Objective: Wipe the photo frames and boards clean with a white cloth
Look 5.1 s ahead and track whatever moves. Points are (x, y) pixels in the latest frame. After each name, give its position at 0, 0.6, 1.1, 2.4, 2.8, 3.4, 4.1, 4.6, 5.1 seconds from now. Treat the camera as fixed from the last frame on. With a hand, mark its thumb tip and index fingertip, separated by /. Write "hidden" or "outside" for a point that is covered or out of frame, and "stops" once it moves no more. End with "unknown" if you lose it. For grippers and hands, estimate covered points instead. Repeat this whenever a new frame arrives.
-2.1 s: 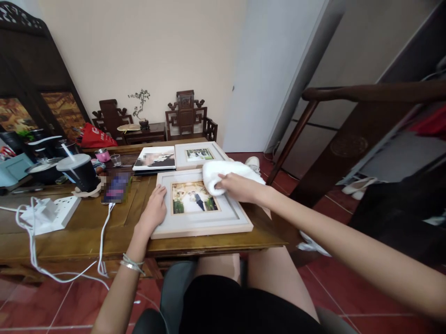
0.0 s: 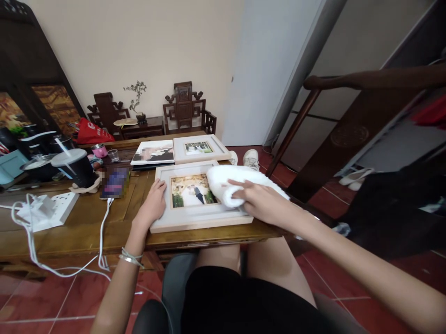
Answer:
white cloth: (240, 185) (220, 175) (218, 180) (212, 176) (205, 187) (196, 180) (188, 173) (189, 177) (191, 200)
left hand: (161, 193)/(168, 184) (161, 194)/(168, 183) (161, 195)/(168, 185) (160, 194)/(167, 183) (160, 195)/(167, 184) (160, 196)/(168, 183) (161, 194)/(168, 183) (164, 186)/(164, 173) (164, 183)/(167, 178)
right hand: (250, 202)/(231, 201) (217, 190)/(208, 193) (216, 198)/(201, 195) (209, 193)/(194, 192) (210, 206)/(189, 205) unknown

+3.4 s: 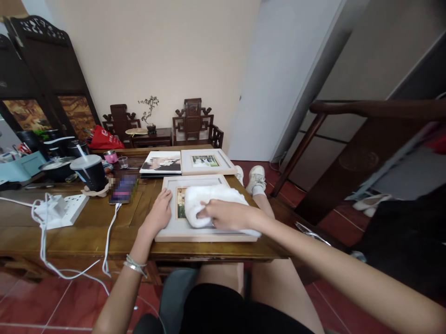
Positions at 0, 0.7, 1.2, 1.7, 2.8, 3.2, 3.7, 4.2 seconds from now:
white cloth: (204, 192) (195, 184) (196, 188) (198, 211) (227, 219) (212, 216) (256, 205) (186, 177)
left hand: (167, 204)/(175, 193) (168, 203)/(176, 192) (173, 195)/(173, 182) (172, 192)/(175, 188) (171, 200)/(176, 196) (173, 201)/(177, 194) stops

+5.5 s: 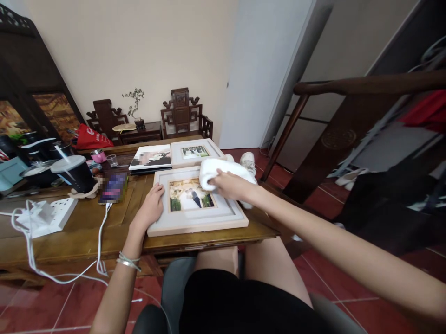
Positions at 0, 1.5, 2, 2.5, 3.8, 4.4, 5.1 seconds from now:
white cloth: (224, 173) (217, 207) (204, 168) (209, 199) (192, 174) (192, 182) (197, 206)
left hand: (160, 198)/(168, 189) (162, 196)/(166, 188) (162, 195)/(166, 189) (162, 196)/(167, 188) (162, 196)/(167, 187) (164, 191)/(165, 182) (165, 190)/(164, 182)
right hand: (223, 186)/(214, 188) (224, 226)/(206, 232) (201, 184)/(189, 182) (222, 213)/(203, 224) (192, 190)/(176, 190) (187, 200)/(173, 198) (202, 223)/(186, 231)

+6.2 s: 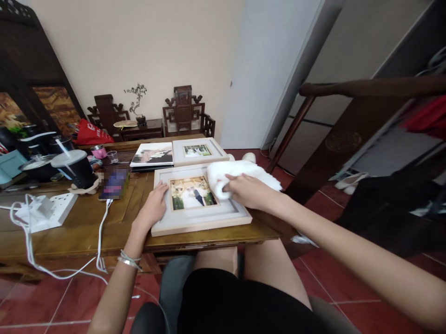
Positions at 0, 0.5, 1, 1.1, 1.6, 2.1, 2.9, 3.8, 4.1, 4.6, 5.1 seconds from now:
white cloth: (238, 177) (178, 167) (229, 170) (239, 179) (230, 173) (252, 200) (229, 190) (220, 195) (203, 191) (195, 191) (195, 175)
right hand: (236, 191)/(226, 195) (176, 181)/(170, 181) (231, 180)/(225, 187) (241, 192)/(232, 201) (233, 187)/(220, 189) (259, 219)/(243, 230) (227, 205)/(218, 211) (219, 213)/(203, 216) (200, 207)/(183, 205) (194, 205)/(178, 208) (192, 193)/(175, 191)

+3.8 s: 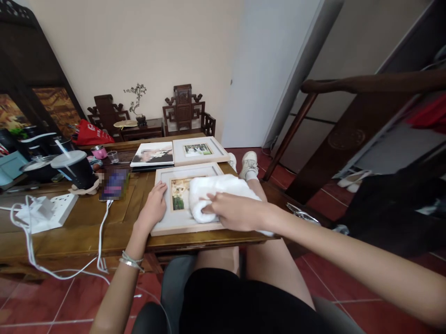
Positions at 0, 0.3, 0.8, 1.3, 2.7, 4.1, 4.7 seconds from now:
white cloth: (220, 195) (204, 190) (196, 190) (195, 174) (250, 188) (206, 208) (187, 179)
left hand: (161, 197)/(169, 186) (160, 197)/(169, 186) (161, 197)/(169, 186) (162, 194)/(169, 184) (161, 198)/(170, 186) (168, 187)/(167, 178) (168, 188)/(165, 177)
right hand: (220, 213)/(204, 216) (200, 207)/(183, 205) (195, 205)/(178, 208) (192, 193)/(176, 190) (253, 204)/(237, 212) (201, 235)/(185, 236) (176, 196)/(169, 194)

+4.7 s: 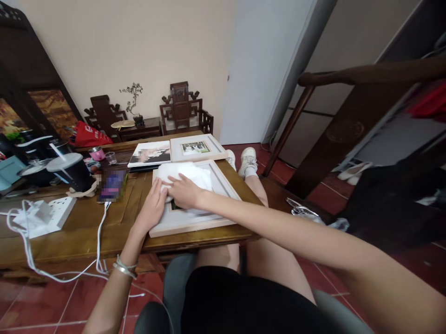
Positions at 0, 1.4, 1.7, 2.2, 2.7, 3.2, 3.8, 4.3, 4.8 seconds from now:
white cloth: (184, 178) (233, 179) (235, 176) (205, 204) (242, 187) (217, 174) (210, 168) (217, 203) (200, 167)
left hand: (165, 188)/(162, 178) (160, 200)/(168, 187) stops
right hand: (174, 196)/(167, 194) (237, 193)/(220, 196) (240, 191)/(224, 197) (201, 222)/(188, 227) (250, 193)/(232, 198) (216, 190)/(207, 191) (208, 187)/(194, 182) (222, 218)/(206, 227) (199, 184)/(185, 183)

